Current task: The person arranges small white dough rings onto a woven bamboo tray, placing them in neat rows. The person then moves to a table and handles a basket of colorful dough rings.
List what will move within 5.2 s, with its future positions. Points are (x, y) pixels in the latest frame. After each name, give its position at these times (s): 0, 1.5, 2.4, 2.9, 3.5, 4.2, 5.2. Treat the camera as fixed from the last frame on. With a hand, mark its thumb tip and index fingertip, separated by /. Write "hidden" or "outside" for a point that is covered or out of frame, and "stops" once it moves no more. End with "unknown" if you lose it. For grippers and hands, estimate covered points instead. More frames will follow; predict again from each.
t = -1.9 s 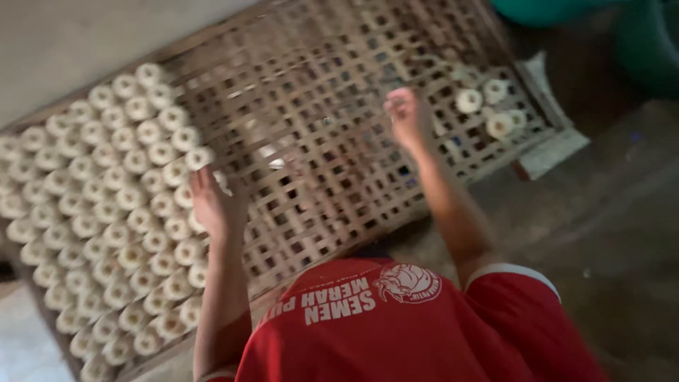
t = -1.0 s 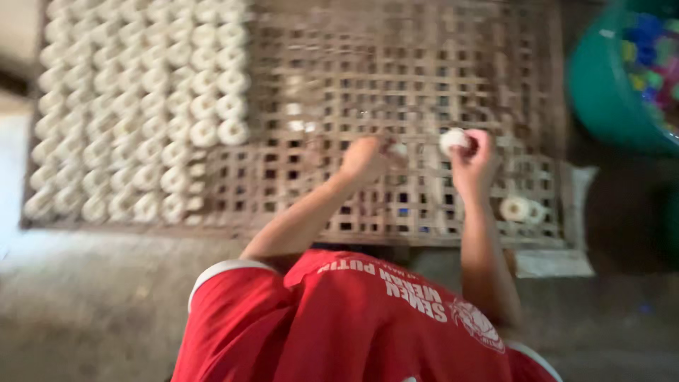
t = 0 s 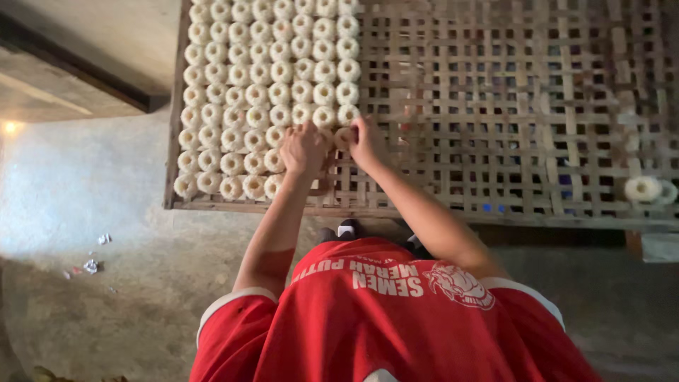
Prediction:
white dough ring: (346, 138) (367, 178) (367, 178) (367, 178) (367, 178) hidden hidden
white dough ring: (324, 139) (343, 177) (343, 177) (343, 177) (343, 177) hidden hidden
white dough ring: (641, 189) (454, 166) (332, 193) (353, 202) (304, 164) hidden hidden
white dough ring: (664, 192) (533, 170) (353, 193) (376, 200) (327, 163) hidden hidden
left hand: (318, 136)/(313, 130) (452, 172)/(436, 155) (327, 192)/(320, 186) (343, 215)/(345, 198) (471, 209)/(467, 189) (548, 203)/(545, 178) outside
right hand: (345, 131)/(351, 127) (533, 169)/(544, 161) (356, 187)/(362, 182) (389, 203)/(385, 194) (511, 246)/(517, 226) outside outside

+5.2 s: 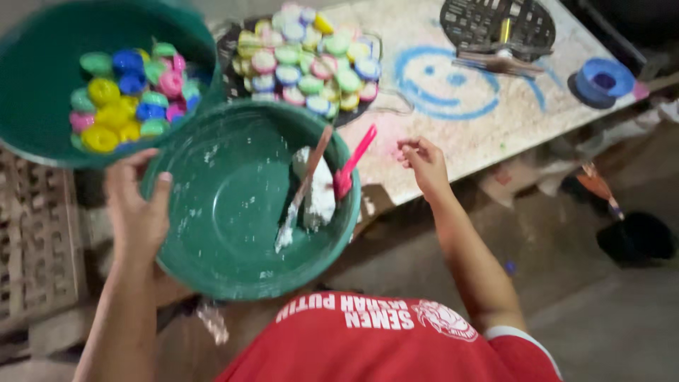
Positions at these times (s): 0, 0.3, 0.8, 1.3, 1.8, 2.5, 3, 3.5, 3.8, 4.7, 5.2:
green basin with utensils: (253, 198) (158, 167) stops
rope-handled basket of colorful filled molds: (302, 66) (302, 66) (350, 96) (352, 109) (320, 104) (276, 111) (269, 100) (268, 94) (270, 85) (250, 97) (246, 117)
blue plastic mold: hidden hidden hidden hidden hidden hidden hidden (314, 175) (314, 175) (278, 134) (94, 128)
left hand: (168, 177)/(153, 153) (316, 95)/(320, 85) (352, 77)/(351, 77) (287, 51)/(284, 50) (251, 50)/(253, 52) (180, 101)/(167, 96) (170, 88)/(160, 84) (172, 74)/(168, 75) (179, 73)/(171, 69) (161, 88)/(167, 99) (209, 126)/(203, 123)
right hand: (405, 148)/(400, 144) (422, 100)/(419, 100) (426, 66)/(437, 55) (414, 57)/(424, 46) (375, 38)/(367, 24) (273, 198)/(257, 194) (295, 187)/(275, 182) (293, 188)/(270, 181) (291, 162)/(272, 152) (293, 156)/(264, 146) (175, 37)/(185, 33)

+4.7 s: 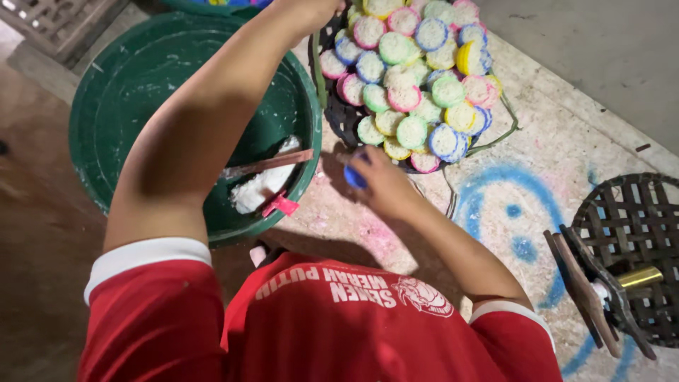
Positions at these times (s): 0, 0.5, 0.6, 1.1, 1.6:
rope-handled basket of colorful filled molds: (403, 80) (373, 101) (375, 102) (370, 99) (416, 154)
blue plastic mold: (356, 173) (193, 35) stops
left hand: (344, 3)/(338, 14) (328, 87)/(329, 77) (304, 68)/(306, 56) (296, 22)/(298, 10) (336, 85)/(332, 54)
right hand: (352, 187)/(343, 155) outside (443, 19)/outside (333, 199)/(321, 182) (522, 151)/(550, 144)

